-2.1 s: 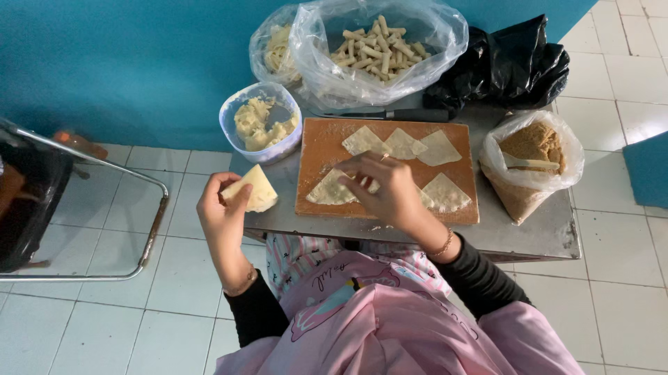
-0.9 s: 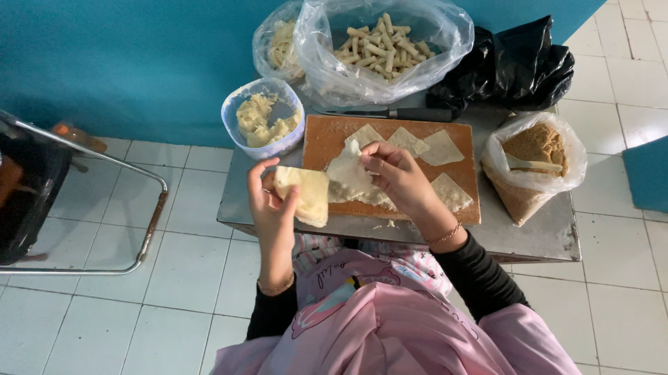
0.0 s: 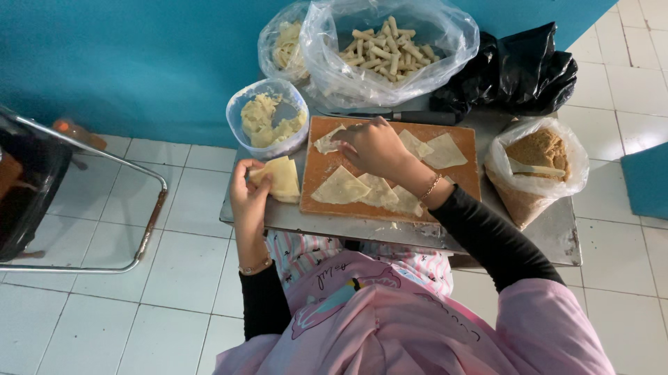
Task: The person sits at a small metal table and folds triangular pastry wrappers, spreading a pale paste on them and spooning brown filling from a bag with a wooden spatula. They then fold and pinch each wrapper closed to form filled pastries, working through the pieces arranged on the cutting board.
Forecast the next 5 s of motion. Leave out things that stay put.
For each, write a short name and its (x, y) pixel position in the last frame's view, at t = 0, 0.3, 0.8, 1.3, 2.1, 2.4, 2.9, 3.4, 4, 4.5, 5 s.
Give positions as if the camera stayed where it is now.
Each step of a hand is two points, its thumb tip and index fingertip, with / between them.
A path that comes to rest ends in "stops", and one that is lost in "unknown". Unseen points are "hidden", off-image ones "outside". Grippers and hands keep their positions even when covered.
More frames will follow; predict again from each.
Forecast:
triangular pastry wrapper: hidden hidden hidden hidden (434, 219) (465, 224) (465, 224) (465, 224) (457, 237) (434, 209) (440, 202)
left hand: (270, 176)/(262, 166) (254, 158)/(236, 146) (257, 155)/(232, 122) (271, 169)/(234, 136) (265, 163)/(224, 132) (252, 152)/(222, 132) (414, 202)/(411, 178) (439, 229)/(461, 203) (451, 227)/(450, 224) (427, 189)/(427, 178) (262, 145)/(250, 138)
right hand: (342, 149)/(335, 142) (339, 126)/(329, 117) (324, 125)/(312, 110) (301, 136)/(293, 120) (482, 62)/(479, 55) (554, 42)/(552, 37) (573, 40)/(579, 38) (598, 37)/outside (496, 150)/(493, 148) (439, 196)/(440, 189) (454, 191)/(453, 183)

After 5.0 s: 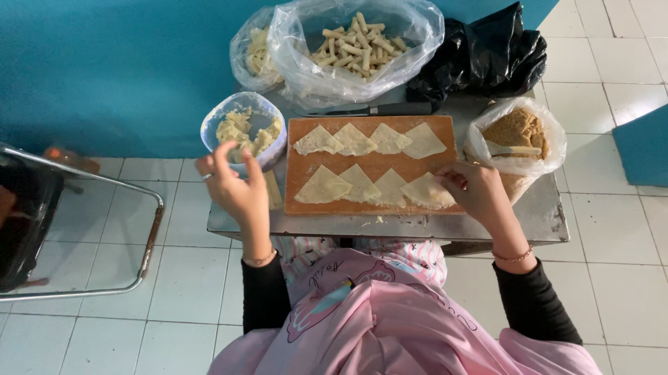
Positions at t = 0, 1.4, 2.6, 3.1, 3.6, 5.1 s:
plastic tub of pale paste: (244, 131) (286, 138) (293, 141) (241, 135) (241, 129) (241, 129)
left hand: (246, 152)/(234, 146) (295, 182)/(233, 162) (308, 186)/(250, 159) (240, 162)/(203, 148) (325, 190)/(326, 185) (320, 202)/(321, 199)
right hand: (442, 179)/(440, 172) (379, 184)/(369, 170) (378, 182)/(383, 168) (355, 193)/(340, 167) (352, 193)/(340, 173) (338, 208)/(338, 184)

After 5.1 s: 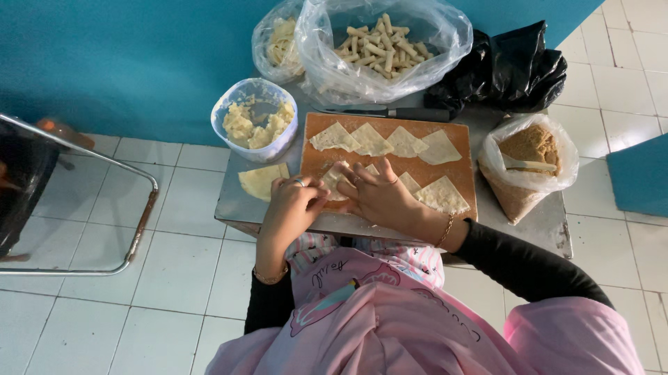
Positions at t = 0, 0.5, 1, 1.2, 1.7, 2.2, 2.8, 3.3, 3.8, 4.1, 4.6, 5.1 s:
left hand: (325, 200)/(326, 196) (321, 208)/(327, 196) (322, 205)/(327, 196) (334, 193)/(331, 193) (360, 205)/(357, 198) (359, 206)/(362, 194) (356, 207)/(360, 193) (360, 206)/(361, 195) (391, 225)/(401, 198) stops
right hand: (341, 208)/(343, 183) (340, 215)/(338, 190) (344, 197)/(350, 169) (388, 177)/(379, 161) (385, 194)/(379, 163) (383, 198)/(376, 164) (363, 219)/(368, 192) (408, 187)/(406, 175) (421, 200)/(414, 177) (407, 212)/(407, 177) (406, 214)/(400, 182) (404, 215)/(409, 177)

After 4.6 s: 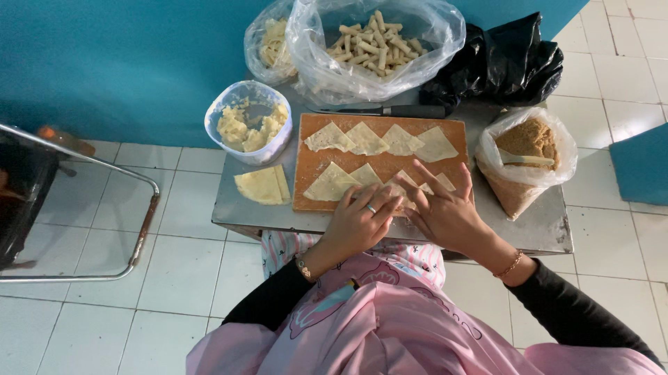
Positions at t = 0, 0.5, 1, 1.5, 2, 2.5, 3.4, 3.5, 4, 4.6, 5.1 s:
left hand: (389, 219)/(399, 196) (388, 220)/(399, 195) (425, 228)/(432, 201) (425, 227)/(434, 202) (423, 229)/(431, 209) (423, 235)/(434, 204) (419, 171)/(433, 152) (428, 170)/(425, 157) (415, 167)/(417, 166) (413, 170)/(426, 161) (391, 177)/(398, 150)
right hand: (405, 212)/(398, 180) (403, 212)/(407, 174) (459, 198)/(460, 184) (445, 210)/(452, 178) (429, 230)/(433, 200) (420, 229)/(445, 195) (437, 157)/(439, 135) (434, 161)/(439, 133) (436, 163)/(446, 142) (427, 160)/(448, 139) (410, 131)/(408, 118)

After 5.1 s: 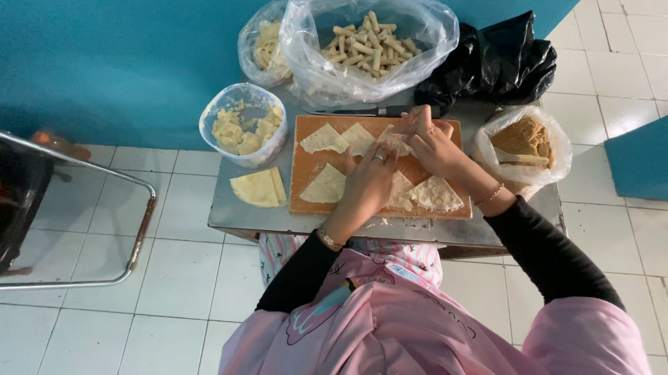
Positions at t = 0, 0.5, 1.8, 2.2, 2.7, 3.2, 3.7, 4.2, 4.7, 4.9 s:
left hand: (387, 177)/(394, 150) (386, 172)/(396, 153) (386, 165)/(397, 150) (386, 167)/(397, 150) (389, 174)/(397, 150) (387, 174)/(393, 157) (390, 171)/(395, 153) (405, 176)/(418, 155) (411, 175)/(419, 154) (414, 173)/(420, 150)
right hand: (406, 131)/(404, 118) (398, 153)/(398, 128) (413, 136)/(405, 117) (413, 154)/(404, 135) (409, 147)/(406, 130) (405, 141)/(393, 120) (441, 141)/(437, 119) (441, 163)/(442, 135) (448, 143)/(446, 122) (448, 130)/(447, 113)

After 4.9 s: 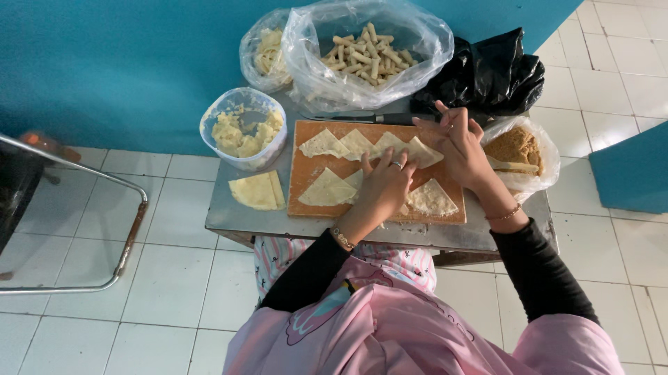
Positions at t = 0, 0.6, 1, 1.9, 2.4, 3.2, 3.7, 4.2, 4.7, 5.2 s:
plastic tub of pale paste: (243, 128) (243, 128) (243, 128) (243, 128) (243, 128) (243, 128) (238, 115) (291, 125) (300, 127) (290, 128)
left hand: (408, 180)/(414, 158) (405, 180)/(418, 158) (410, 180)/(417, 157) (421, 176)/(429, 163) (423, 173)/(432, 162) (225, 140)/(185, 129) (246, 149)/(195, 116) (294, 169)/(254, 141) (303, 173)/(263, 143) (298, 174)/(255, 145)
right hand: (442, 138)/(441, 122) (435, 162)/(447, 154) (443, 158)/(450, 154) (431, 183)/(434, 157) (435, 178)/(438, 150) (393, 155)/(386, 122) (335, 161)/(328, 133) (319, 155)/(313, 129) (318, 161)/(320, 123) (306, 180)/(307, 141)

